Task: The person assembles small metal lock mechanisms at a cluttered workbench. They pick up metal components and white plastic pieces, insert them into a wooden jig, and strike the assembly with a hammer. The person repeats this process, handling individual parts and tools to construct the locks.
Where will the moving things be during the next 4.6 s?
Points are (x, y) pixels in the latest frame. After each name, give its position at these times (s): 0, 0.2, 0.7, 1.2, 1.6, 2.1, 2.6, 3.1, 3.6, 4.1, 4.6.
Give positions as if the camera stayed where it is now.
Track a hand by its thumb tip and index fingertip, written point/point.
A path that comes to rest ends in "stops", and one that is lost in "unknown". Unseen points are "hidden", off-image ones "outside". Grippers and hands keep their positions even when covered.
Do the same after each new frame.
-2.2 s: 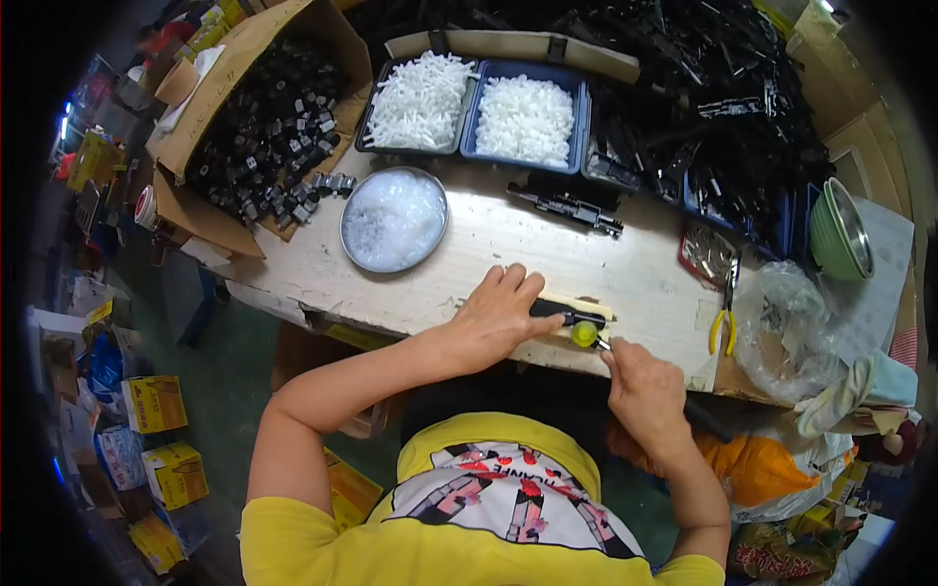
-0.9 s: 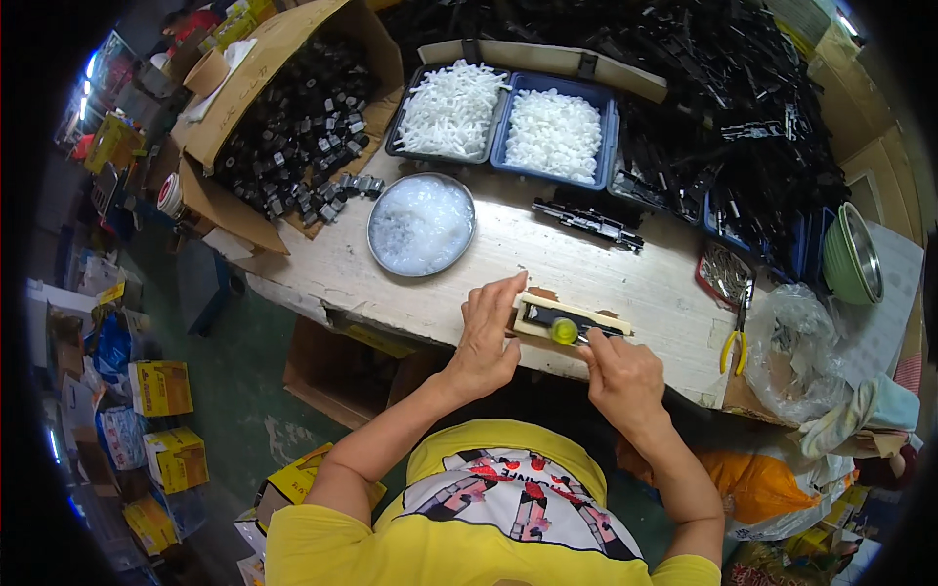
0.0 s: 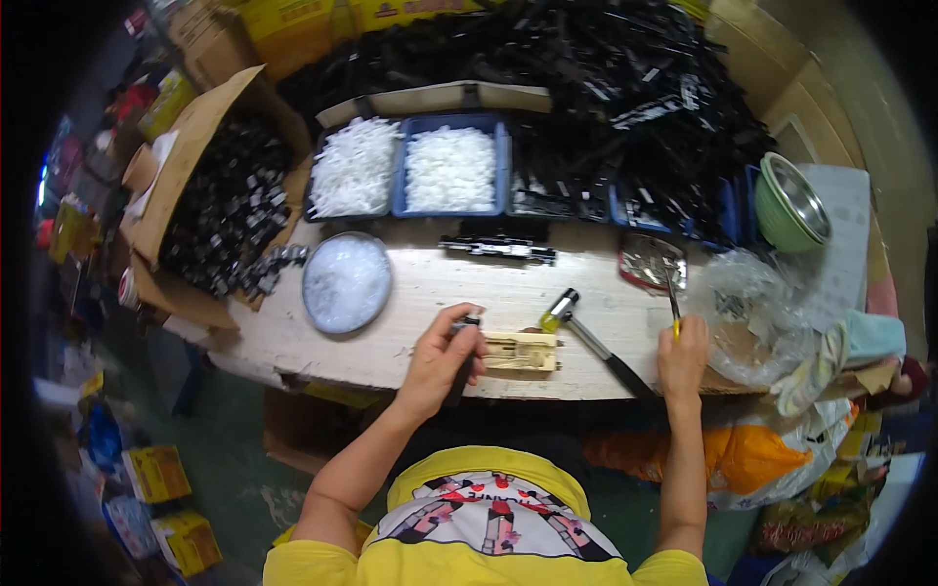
yellow-handled pliers: (676, 315) (581, 371) (516, 381) (482, 406) (659, 312) (662, 286) (663, 312) stops
black assembled lock mechanism: (463, 359) (469, 357) (463, 370) (411, 425) hidden hidden hidden hidden hidden hidden hidden
long black lock housing: hidden hidden hidden hidden hidden hidden (500, 247) (531, 316) (497, 335) (490, 347) (496, 350)
small gray metal block: hidden hidden hidden hidden hidden hidden (283, 296) (287, 316) (271, 326) stops
small gray metal block: hidden hidden hidden hidden hidden hidden (278, 311) (285, 328) (295, 337) (419, 340) (468, 347)
left hand: (471, 328)/(475, 308) (481, 348)/(489, 331) (483, 368)/(483, 346) (427, 400)/(445, 407) (287, 345)/(281, 343) (274, 288)/(265, 293) (284, 311)/(279, 308) (293, 328)/(289, 325) (297, 333)/(297, 325) (417, 338)/(420, 333) (468, 340)/(461, 337)
right hand: (668, 329)/(677, 327) (574, 374)/(586, 367) (521, 396)/(531, 383) (492, 418)/(503, 405) (654, 316)/(665, 326) (649, 293)/(655, 287) (511, 258)/(500, 246) (547, 313)/(536, 304) (502, 356)/(474, 338) (495, 367)/(469, 355) (505, 352)/(499, 336)

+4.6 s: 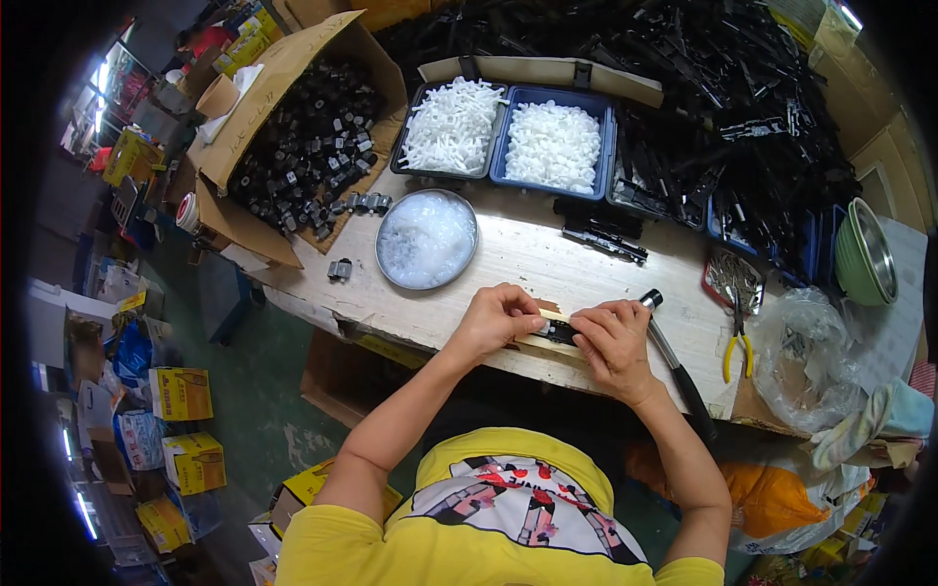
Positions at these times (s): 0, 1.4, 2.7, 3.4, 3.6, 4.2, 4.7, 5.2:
small white plastic piece: hidden (561, 153) (573, 308) (554, 330) hidden hidden hidden hidden
left hand: (544, 320)/(537, 316) (559, 146)/(565, 147) (572, 321)/(581, 295) (548, 332)/(559, 309) (553, 334)/(556, 321) (631, 190)/(636, 194) (615, 198)/(623, 202) (615, 197)/(620, 203)
right hand: (579, 340)/(577, 323) (732, 280)/(727, 275) (593, 311)/(589, 301) (572, 333)/(571, 330) (572, 332)/(569, 328) (720, 289)/(724, 283) (719, 285)/(719, 280) (723, 282)/(724, 275)

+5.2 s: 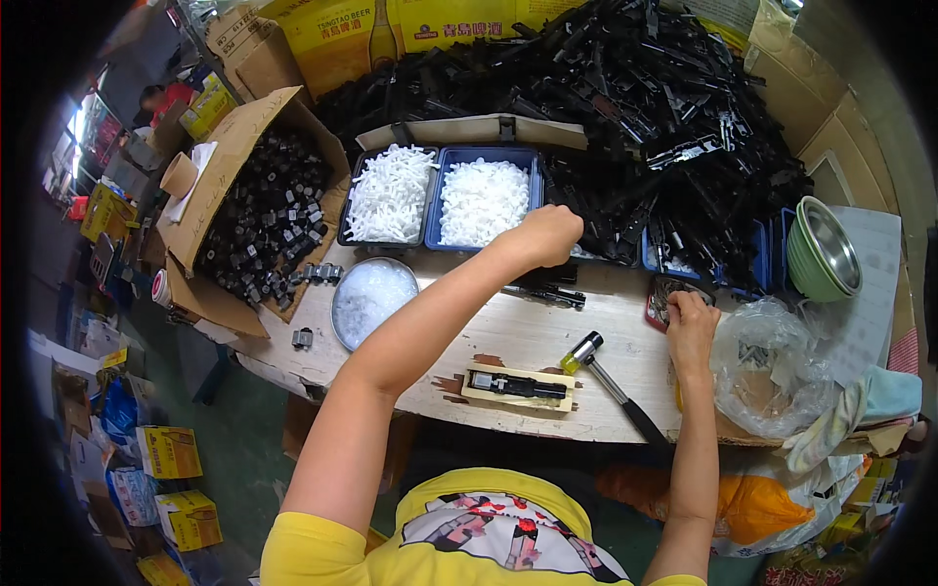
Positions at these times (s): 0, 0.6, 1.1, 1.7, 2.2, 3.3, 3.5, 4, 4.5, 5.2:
small white plastic pin: hidden (557, 262) (537, 367) (520, 367) (510, 385) hidden hidden hidden hidden hidden
left hand: (549, 244)/(556, 249) (552, 265)/(557, 252) (523, 375)/(528, 369) (509, 379)/(516, 372) (503, 403)/(509, 379) (504, 402)/(511, 384) (506, 398)/(513, 372) (667, 274)/(670, 271) (651, 258)/(664, 263) (586, 338)/(595, 327)
right hand: (671, 307)/(670, 301) (655, 313)/(656, 303) (546, 354)/(552, 339) (525, 373)/(525, 362) (522, 395)/(522, 389) (579, 376)/(578, 369) (617, 365)/(619, 359) (663, 319)/(669, 313) (668, 316)/(665, 311) (609, 341)/(609, 339)

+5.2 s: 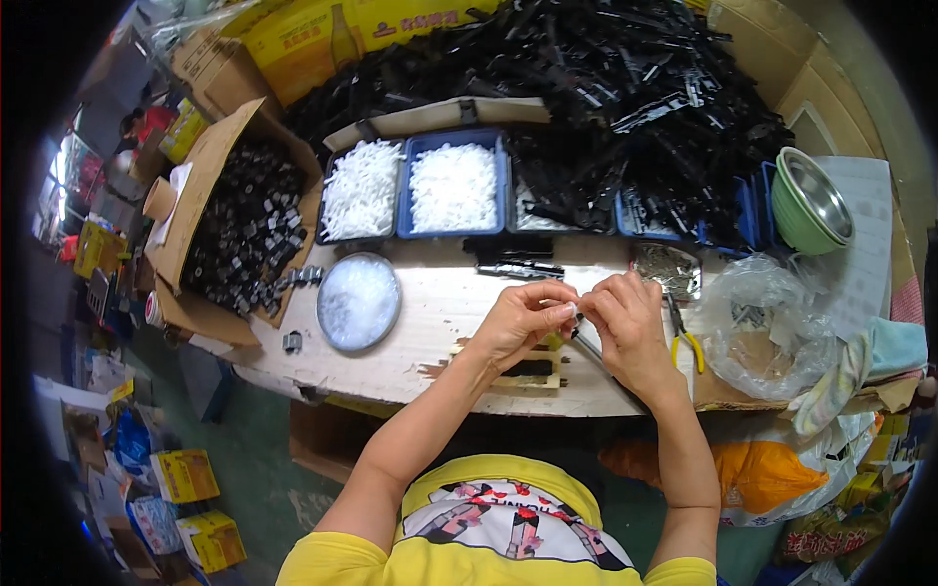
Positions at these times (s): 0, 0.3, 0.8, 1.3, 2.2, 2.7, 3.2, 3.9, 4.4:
small white plastic catch: (575, 309) (523, 330) (511, 346) (510, 349) (504, 363) hidden hidden hidden hidden
left hand: (568, 311)/(576, 300) (509, 331)/(519, 319) (501, 346)/(506, 337) (500, 356)/(503, 347) (500, 375)/(499, 370) (508, 374)/(506, 358) (507, 379)/(512, 363) (378, 192)/(372, 194) (349, 183)/(346, 171)
right hand: (591, 312)/(590, 310) (552, 332)/(551, 327) (522, 343)/(519, 337) (524, 358)/(520, 349) (518, 372)/(519, 369) (634, 333)/(634, 325) (749, 347)/(753, 336) (762, 329)/(770, 316) (759, 328)/(766, 322)

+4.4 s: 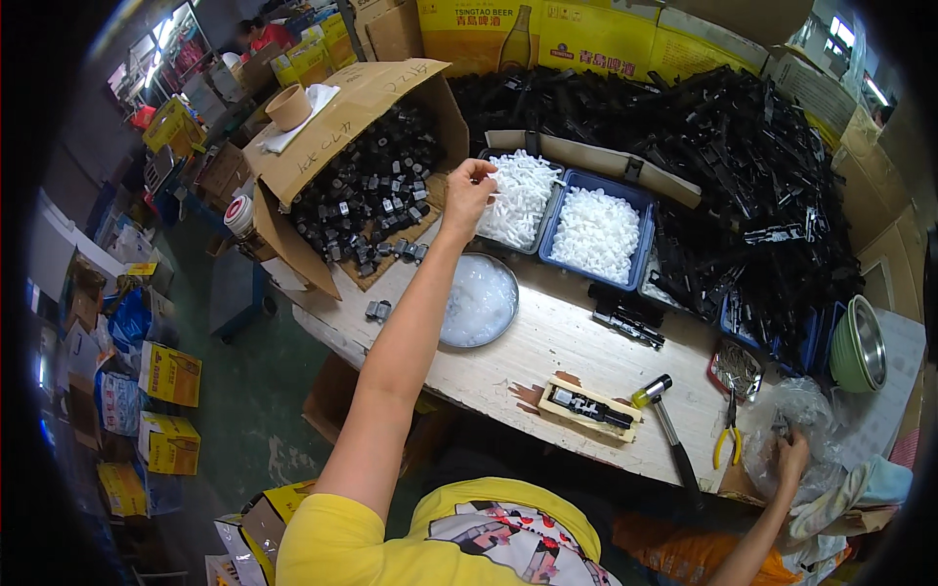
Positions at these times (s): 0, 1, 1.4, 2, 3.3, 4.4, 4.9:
thin white plastic rod: (491, 179) (432, 283) (431, 285) (552, 365) hidden hidden hidden
gray metal strip: hidden (785, 427) (784, 426) (614, 414) (624, 421) (609, 418) (611, 421)
left hand: (494, 183)/(495, 170) (427, 283)/(425, 280) (426, 282)/(427, 278) (544, 365)/(548, 362) (584, 417)/(592, 395) (579, 420)/(585, 414) (578, 419)/(584, 414)
right hand: (782, 440)/(789, 437) (792, 436)/(798, 429) (790, 437)/(797, 427) (623, 427)/(623, 409) (643, 426)/(642, 429) (624, 420)/(633, 423) (659, 383)/(665, 378)

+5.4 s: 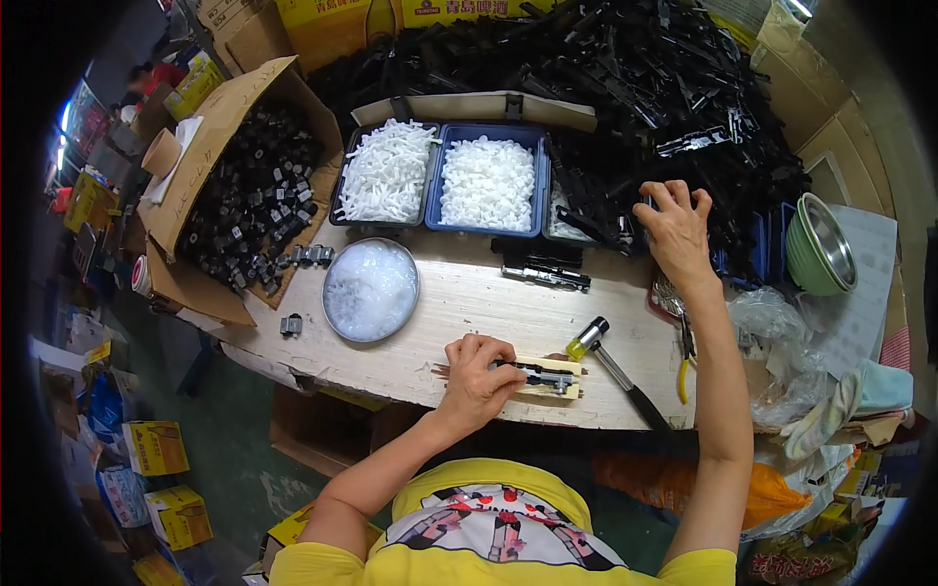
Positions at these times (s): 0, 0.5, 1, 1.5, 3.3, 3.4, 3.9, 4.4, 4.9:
hammer with yellow tip and black handle: (624, 382) (624, 382) (624, 382) (624, 382) (624, 382) (624, 382) (624, 382) (624, 382) (618, 420)
long black lock cover: hidden (645, 334) (639, 331) (564, 367) (533, 372) stops
left hand: (516, 385)/(520, 381) (517, 384)/(520, 380) (515, 377)/(517, 359) (520, 394)/(530, 365) (491, 386)/(515, 370) (490, 387)/(517, 369) (495, 387)/(520, 371) (491, 387)/(524, 373) (494, 386)/(530, 374)
right hand: (655, 223)/(638, 210) (660, 316)/(639, 306) (633, 350)/(640, 318) (549, 394)/(551, 355) (613, 377)/(617, 357) (615, 376)/(618, 354) (615, 373)/(616, 352) (616, 374)/(616, 351) (597, 411)/(596, 383)

